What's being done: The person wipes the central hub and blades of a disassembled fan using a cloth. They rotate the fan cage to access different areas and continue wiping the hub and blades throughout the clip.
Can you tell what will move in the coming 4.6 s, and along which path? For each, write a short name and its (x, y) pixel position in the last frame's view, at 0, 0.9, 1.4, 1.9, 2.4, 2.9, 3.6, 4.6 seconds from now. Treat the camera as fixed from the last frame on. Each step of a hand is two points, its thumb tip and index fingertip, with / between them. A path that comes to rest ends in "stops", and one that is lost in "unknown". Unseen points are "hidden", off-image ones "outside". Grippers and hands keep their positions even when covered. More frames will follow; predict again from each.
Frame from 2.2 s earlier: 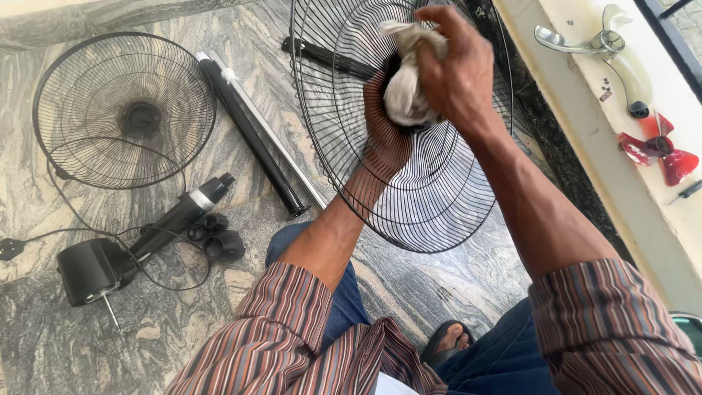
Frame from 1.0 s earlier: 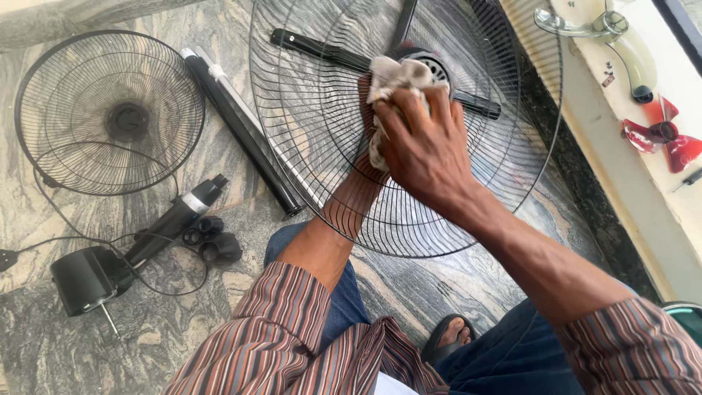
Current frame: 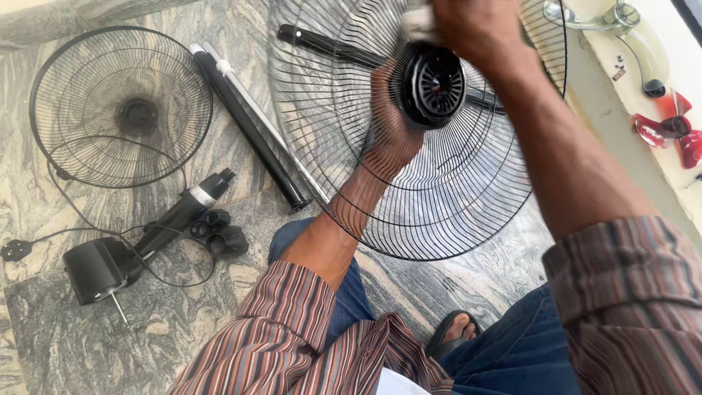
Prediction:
black wire fan guard with vented hub: (428, 88) (422, 85) (406, 77) (436, 106) (406, 80) (444, 104) (438, 114) (410, 97)
white cloth with yellow stripe: (419, 22) (430, 126) (437, 185) (461, 2) (405, 173) (445, 8) (402, 109) (391, 87)
left hand: (383, 63)/(422, 54) (373, 63)/(416, 45) (362, 76)/(394, 59) (394, 79)/(432, 67) (367, 76)/(394, 62) (406, 77)/(440, 61) (398, 96)/(420, 87) (380, 91)/(408, 78)

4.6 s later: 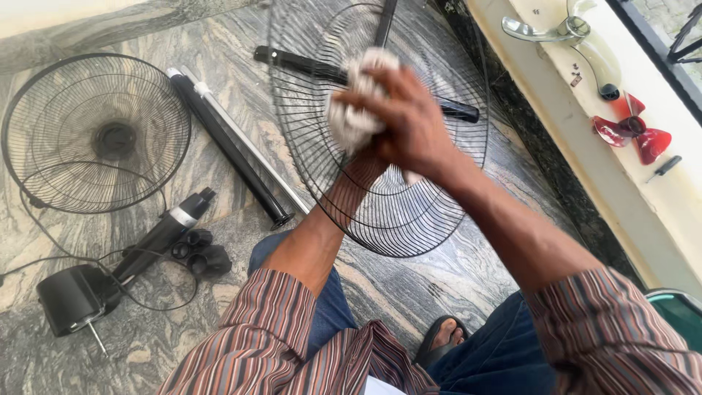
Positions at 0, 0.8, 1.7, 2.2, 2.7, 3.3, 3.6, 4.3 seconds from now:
black wire fan guard with vented hub: (384, 110) (406, 119) (391, 128) (421, 145) (372, 105) (423, 115) (429, 82) (437, 33)
white cloth with yellow stripe: (360, 101) (402, 99) (383, 100) (367, 124) (433, 120) (469, 105) (515, 93) (563, 99)
left hand: (355, 104)/(381, 92) (380, 99)/(409, 91) (368, 105)/(390, 99) (401, 148)/(415, 130) (337, 87)/(364, 77) (393, 97)/(390, 84) (327, 65)/(317, 53) (289, 79)/(327, 44)
right hand: (370, 128)/(342, 101) (405, 139)/(406, 107) (394, 134)/(396, 83) (378, 154)/(380, 116) (438, 145)/(432, 128) (528, 72)/(473, 65) (552, 75)/(534, 58) (621, 75)/(598, 61)

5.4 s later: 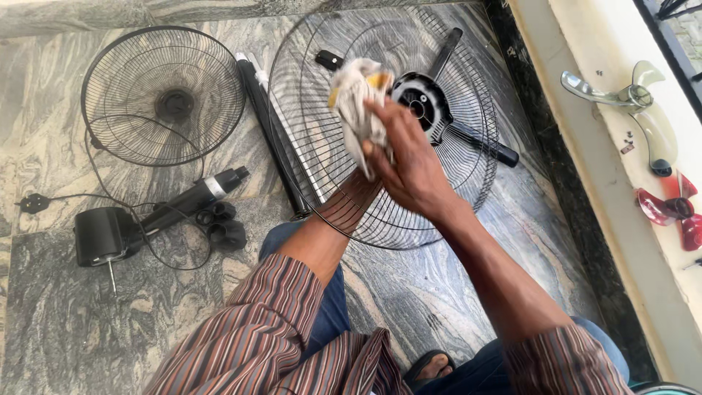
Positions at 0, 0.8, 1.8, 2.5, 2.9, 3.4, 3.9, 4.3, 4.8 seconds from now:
black wire fan guard with vented hub: (406, 115) (398, 120) (415, 117) (423, 136) (439, 143) (428, 119) (434, 138) (396, 107) (408, 105)
white cloth with yellow stripe: (360, 110) (402, 88) (388, 119) (397, 67) (481, 64) (355, 172) (492, 65) (468, 129) (474, 172)
left hand: (367, 115)/(396, 99) (417, 112)/(432, 101) (396, 107)/(406, 96) (424, 115)/(447, 111) (447, 119)/(467, 119) (420, 118)/(439, 112) (443, 119)/(451, 108) (386, 83)/(408, 81) (388, 82)/(415, 78)
right hand: (370, 141)/(371, 94) (409, 121)/(415, 100) (396, 141)/(411, 122) (411, 97)/(404, 75) (482, 6)/(477, 23) (363, 200)/(358, 183) (492, 17)/(495, 22) (475, 126)/(477, 138) (473, 161)/(484, 163)

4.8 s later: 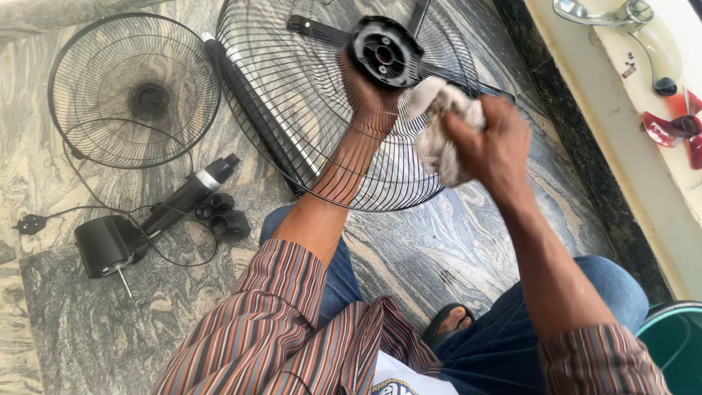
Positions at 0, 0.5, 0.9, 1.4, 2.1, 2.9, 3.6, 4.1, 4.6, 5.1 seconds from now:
black wire fan guard with vented hub: (371, 68) (377, 78) (376, 71) (400, 103) (412, 101) (427, 107) (385, 68) (414, 105) (419, 110) (430, 112)
white cloth with yellow stripe: (445, 129) (373, 117) (382, 132) (418, 52) (428, 35) (438, 24) (403, 119) (427, 13) (435, 16) (443, 36)
left hand: (345, 47)/(374, 37) (384, 94)/(411, 85) (376, 95)/(400, 86) (411, 85)/(430, 72) (416, 72)/(434, 58) (422, 73)/(448, 73) (366, 66)/(396, 58) (416, 81)/(436, 74) (433, 85)/(456, 81) (396, 55)/(431, 54)
right hand: (443, 118)/(455, 118) (380, 123)/(387, 93) (397, 162)/(385, 134) outside outside (450, 22)/(450, 3) (412, 157)/(412, 123) outside outside (441, 43)/(446, 34)

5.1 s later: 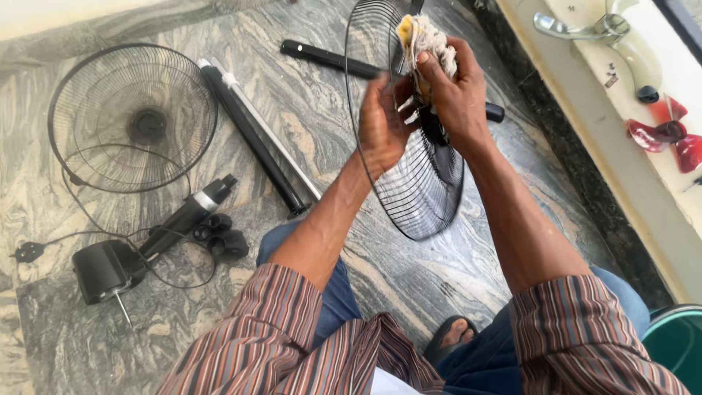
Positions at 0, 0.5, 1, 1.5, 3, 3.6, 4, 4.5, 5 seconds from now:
black wire fan guard with vented hub: (417, 126) (406, 115) (421, 113) (432, 124) (504, 105) (468, 155) (478, 134) (453, 133) (453, 113)
white cloth with yellow stripe: (426, 53) (384, 99) (441, 79) (470, 54) (585, 78) (584, 108) (534, 114) (510, 105) (499, 53)
left hand: (380, 72)/(416, 69) (378, 88)/(408, 58) (445, 140)/(453, 115) (424, 158)/(448, 101) (397, 187)/(431, 125) (392, 206)/(436, 169) (424, 146)/(424, 148) (421, 112)/(410, 141) (383, 84)/(389, 119)
right hand: (424, 60)/(429, 50) (394, 84)/(404, 58) (447, 79)/(471, 46) (459, 73)/(462, 48) (598, 66)/(599, 43) (584, 67)/(574, 74) (524, 68)/(532, 67) (525, 47)/(533, 54) (446, 86)/(442, 75)

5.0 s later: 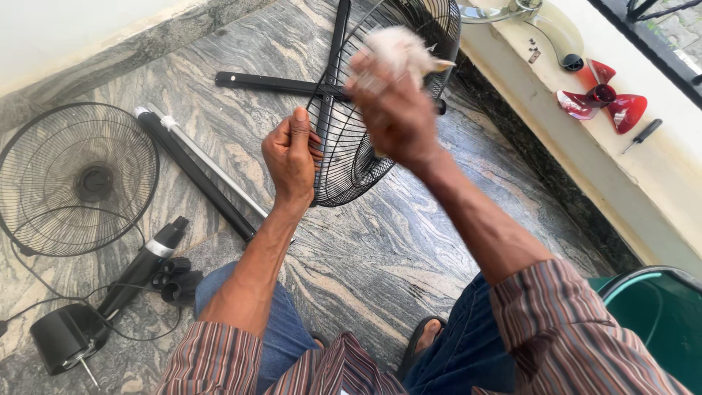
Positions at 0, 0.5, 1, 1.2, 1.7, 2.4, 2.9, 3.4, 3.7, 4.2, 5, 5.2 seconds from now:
black wire fan guard with vented hub: (373, 121) (398, 108) (377, 121) (377, 131) (374, 130) (366, 115) (372, 123) (375, 110) (367, 127) (370, 148) (372, 114) (380, 102)
white cloth with yellow stripe: (397, 57) (498, 64) (476, 114) (363, 111) (455, 87) (423, 72) (492, 94) (403, 94) (356, 128) (393, 55) (446, 39) (320, 121)
left hand: (296, 109)/(315, 139) (289, 131)/(300, 159) (254, 115)/(276, 147) (319, 112)/(330, 148) (280, 115)/(286, 157) (282, 112)/(287, 156) (234, 111)/(257, 147) (298, 108)/(314, 140) (314, 105)/(324, 143) (290, 108)/(299, 153) (274, 104)/(286, 141) (267, 100)/(279, 136)
right hand: (357, 97)/(350, 89) (525, 3)/(515, 2) (475, 12)/(475, 43) (339, 85)/(364, 92) (481, 16)/(476, 24) (438, 28)/(431, 23) (493, 27)/(495, 44) (373, 41)/(392, 47) (341, 73)/(364, 89) (374, 74)/(384, 57) (452, 33)/(463, 12) (316, 165)/(297, 161)

